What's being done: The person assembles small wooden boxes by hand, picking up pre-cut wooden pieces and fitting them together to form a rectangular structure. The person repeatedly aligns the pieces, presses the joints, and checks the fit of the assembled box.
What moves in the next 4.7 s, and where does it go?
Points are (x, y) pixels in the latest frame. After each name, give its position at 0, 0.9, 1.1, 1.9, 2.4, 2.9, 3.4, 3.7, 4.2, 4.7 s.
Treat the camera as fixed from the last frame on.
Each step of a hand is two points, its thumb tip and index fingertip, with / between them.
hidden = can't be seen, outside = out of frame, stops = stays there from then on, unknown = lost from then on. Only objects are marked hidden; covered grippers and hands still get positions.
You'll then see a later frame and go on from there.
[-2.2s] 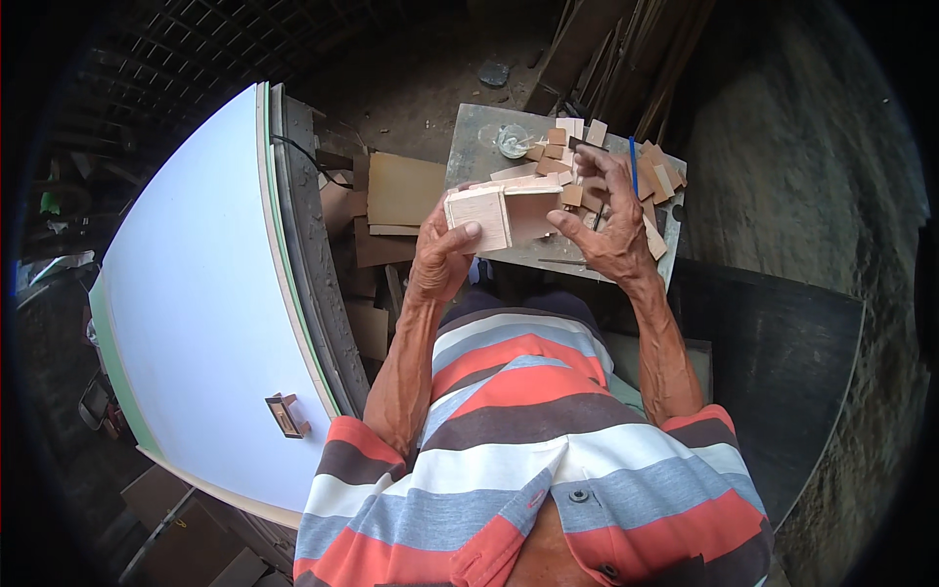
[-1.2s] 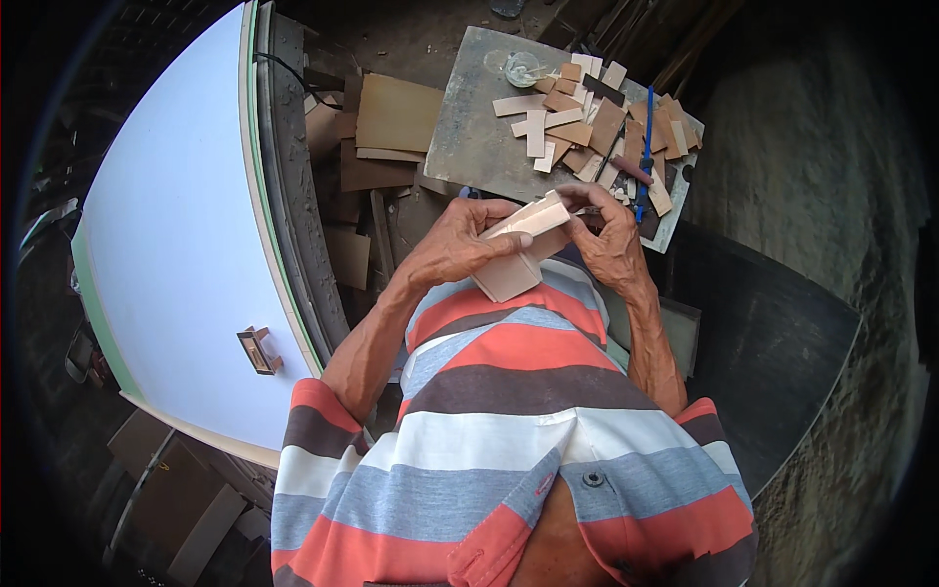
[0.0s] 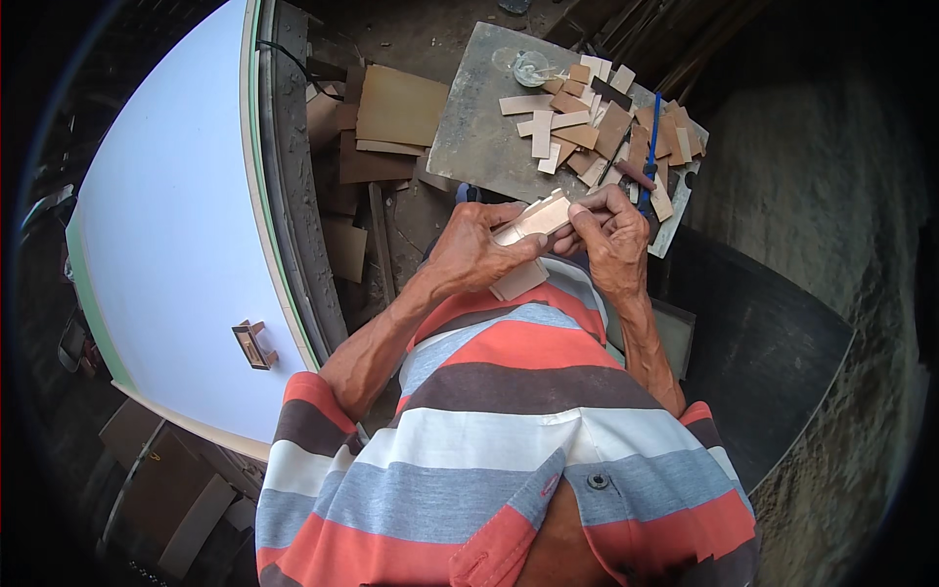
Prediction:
partly assembled wooden box: (528, 239) (526, 248) (530, 246) (523, 245) (525, 241) (528, 240) (532, 237) (533, 239) (525, 240) (505, 225)
left hand: (537, 244)/(537, 224) (535, 246)/(538, 230) (525, 236)/(531, 224) (523, 219)/(528, 220) (508, 203)/(521, 221) (538, 242)/(534, 220) (539, 248)/(535, 224) (538, 248)/(538, 225) (528, 236)/(529, 221) (495, 201)/(505, 204)
right hand: (575, 207)/(573, 212) (576, 208)/(574, 212) (580, 198)/(573, 192) (552, 198)/(539, 205) (572, 211)/(573, 172) (569, 209)/(568, 186) (562, 219)/(566, 207) (563, 221)/(568, 208) (560, 215)/(563, 199) (538, 185)/(532, 180)

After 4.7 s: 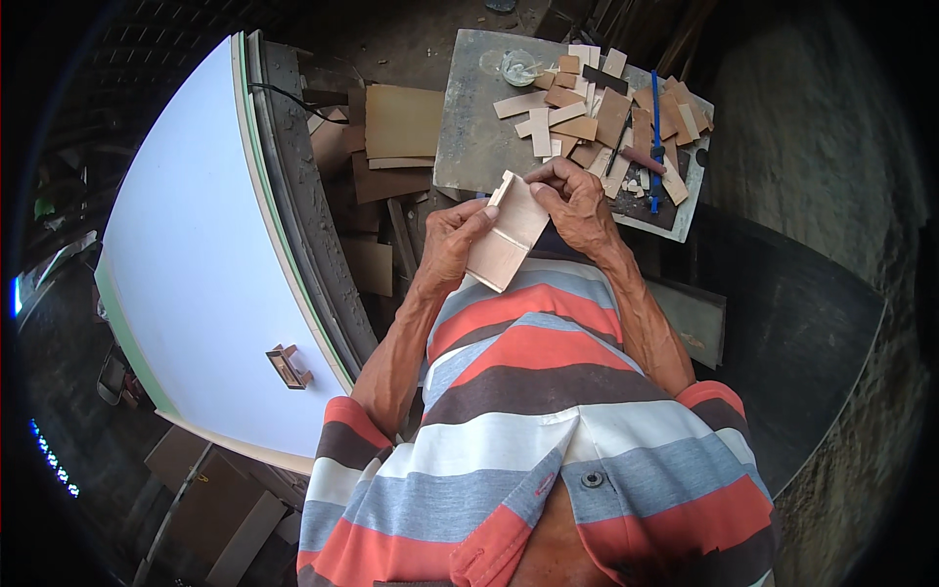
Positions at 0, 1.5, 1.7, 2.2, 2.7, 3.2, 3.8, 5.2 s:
partly assembled wooden box: (508, 232) (516, 225) (519, 230) (520, 233) (517, 224) (523, 223) (523, 227) (531, 242)
left hand: (493, 210)/(506, 210) (507, 213)/(519, 196) (509, 216)/(520, 202) (509, 216)/(521, 216) (503, 212)/(517, 205) (511, 213)/(520, 204) (508, 217)/(520, 205) (528, 243)/(536, 215)
right hand: (536, 187)/(530, 182) (544, 189)/(528, 174) (549, 197)/(529, 184) (546, 201)/(529, 189) (548, 185)/(531, 155) (542, 178)/(541, 173) (537, 174)/(544, 190) (558, 223)/(542, 215)

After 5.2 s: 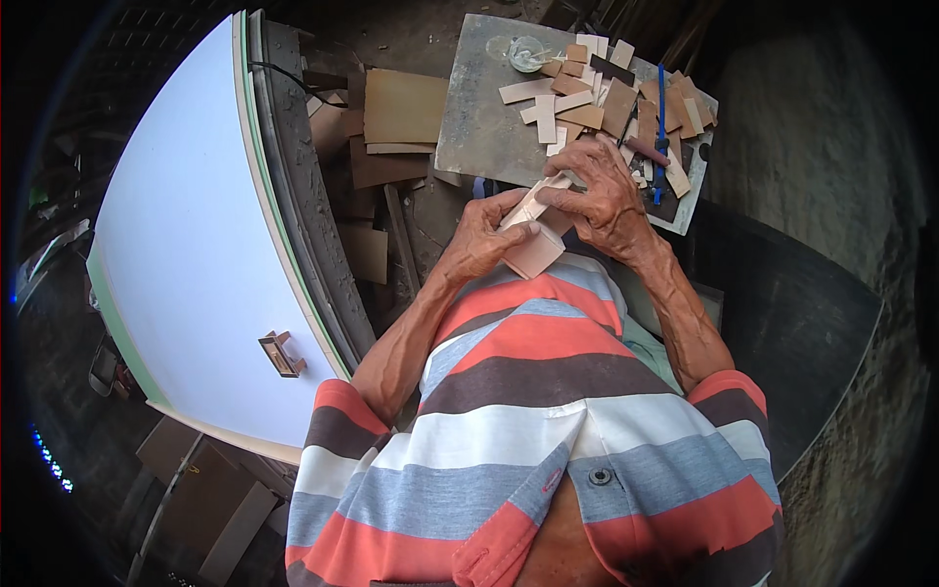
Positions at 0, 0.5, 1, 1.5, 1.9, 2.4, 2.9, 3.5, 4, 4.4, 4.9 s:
partly assembled wooden box: (537, 227) (537, 228) (537, 225) (540, 215) (537, 212) stops
left hand: (534, 228)/(542, 200) (534, 229)/(546, 205) (535, 224)/(544, 201) (537, 200)/(541, 194) (530, 194)/(535, 190) (511, 174)/(533, 193) (506, 166)/(536, 191) (505, 164)/(536, 189) (503, 162)/(532, 187) (506, 164)/(534, 184) (536, 208)/(539, 186)
right hand: (565, 208)/(550, 199) (564, 211)/(549, 202) (566, 200)/(543, 186) (573, 176)/(564, 157) (560, 171)/(553, 160) (567, 176)/(560, 147) (570, 180)/(564, 148) (565, 182)/(563, 154) (568, 179)/(562, 149) stops

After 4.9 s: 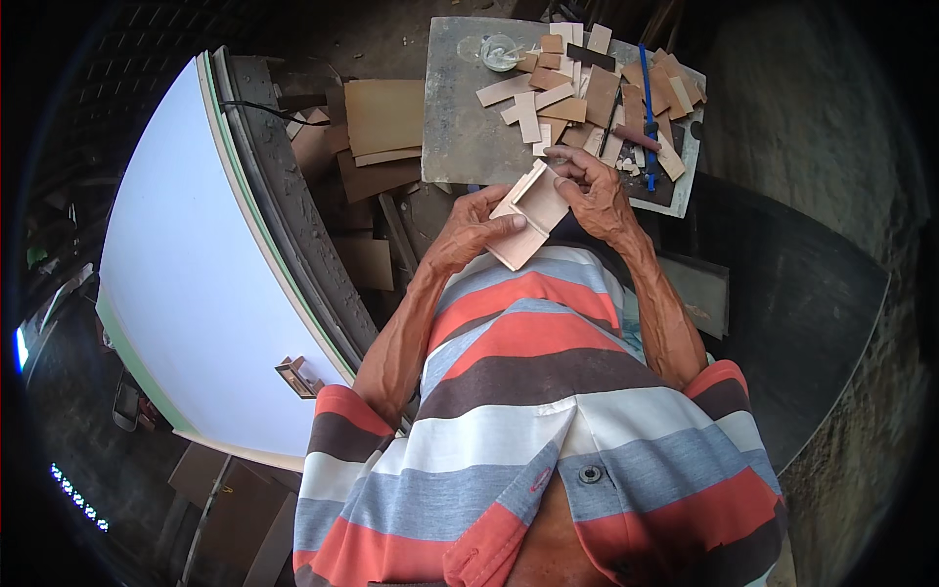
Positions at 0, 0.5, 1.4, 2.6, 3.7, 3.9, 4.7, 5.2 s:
partly assembled wooden box: (527, 214) (518, 194) (526, 227) (526, 238) (527, 242) (529, 236) stops
left hand: (525, 218)/(527, 192) (517, 204)/(507, 176) (538, 237)/(533, 203) (535, 226)/(534, 216) (517, 212)/(531, 214) (515, 213)/(529, 213) (508, 191)/(528, 212) (530, 233)/(534, 213)
right hand: (561, 181)/(550, 154) (566, 155)/(556, 141) (571, 205)/(551, 190) (563, 210)/(549, 204) (565, 210)/(546, 200) (574, 208)/(557, 175) (570, 210)/(561, 198) (570, 212)/(563, 203)

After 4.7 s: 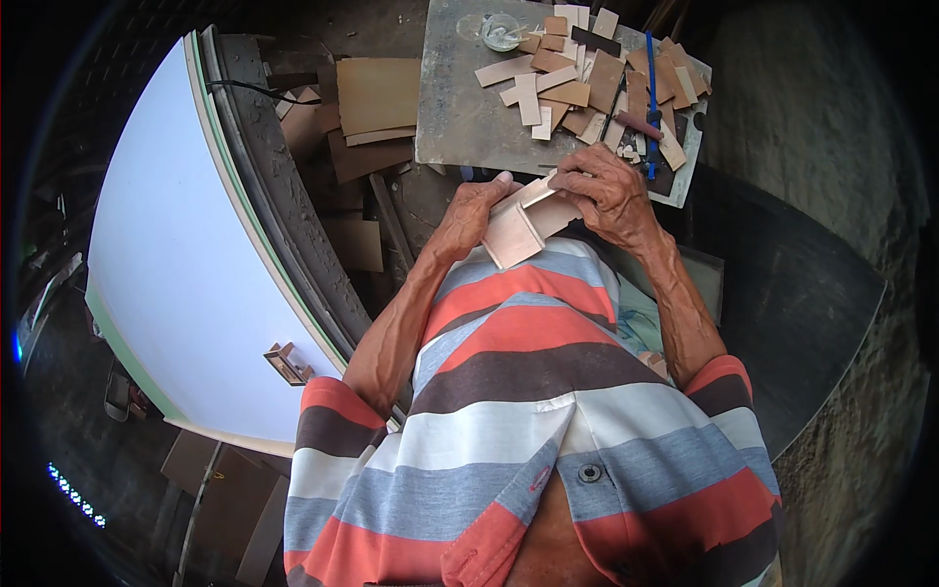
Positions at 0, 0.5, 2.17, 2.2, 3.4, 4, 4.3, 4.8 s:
partly assembled wooden box: (528, 222) (528, 219) (534, 219) (534, 218) (544, 185) (540, 197) (533, 217) (535, 225)
left hand: (507, 175)/(526, 197) (529, 219)/(533, 198) (538, 217)/(536, 197) (538, 217)/(536, 197) (552, 200)/(527, 170) (511, 158)/(533, 179) (520, 181)/(536, 188) (534, 189)/(544, 195)
right hand: (572, 196)/(563, 184) (572, 199)/(565, 189) (579, 202)/(571, 191) (578, 201)/(569, 190) (567, 172)/(570, 189) (592, 156)/(593, 135) (563, 187)/(551, 167) (560, 194)/(553, 183)

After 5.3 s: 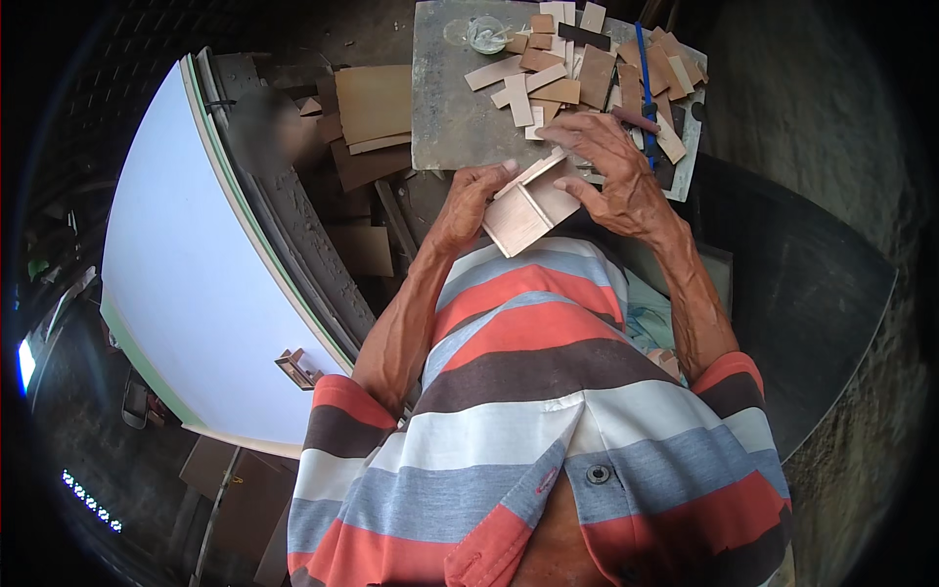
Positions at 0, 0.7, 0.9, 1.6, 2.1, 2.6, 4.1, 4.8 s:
partly assembled wooden box: (530, 204) (520, 185) (519, 179) (478, 156) (467, 137) (453, 121) (442, 126) (442, 126)
left hand: (516, 170)/(530, 182) (509, 169)/(515, 165) (516, 182)/(515, 157) (477, 167)/(473, 142) (466, 145)/(453, 133) (447, 133)/(436, 126) (504, 126)/(499, 120) (504, 92)/(471, 60)
right hand: (571, 175)/(552, 136) (557, 153)/(547, 123) (544, 143)/(532, 120) (550, 123)/(543, 126) (491, 157)/(499, 145) (470, 149)/(471, 141) (552, 139)/(550, 147) (516, 41)/(526, 29)

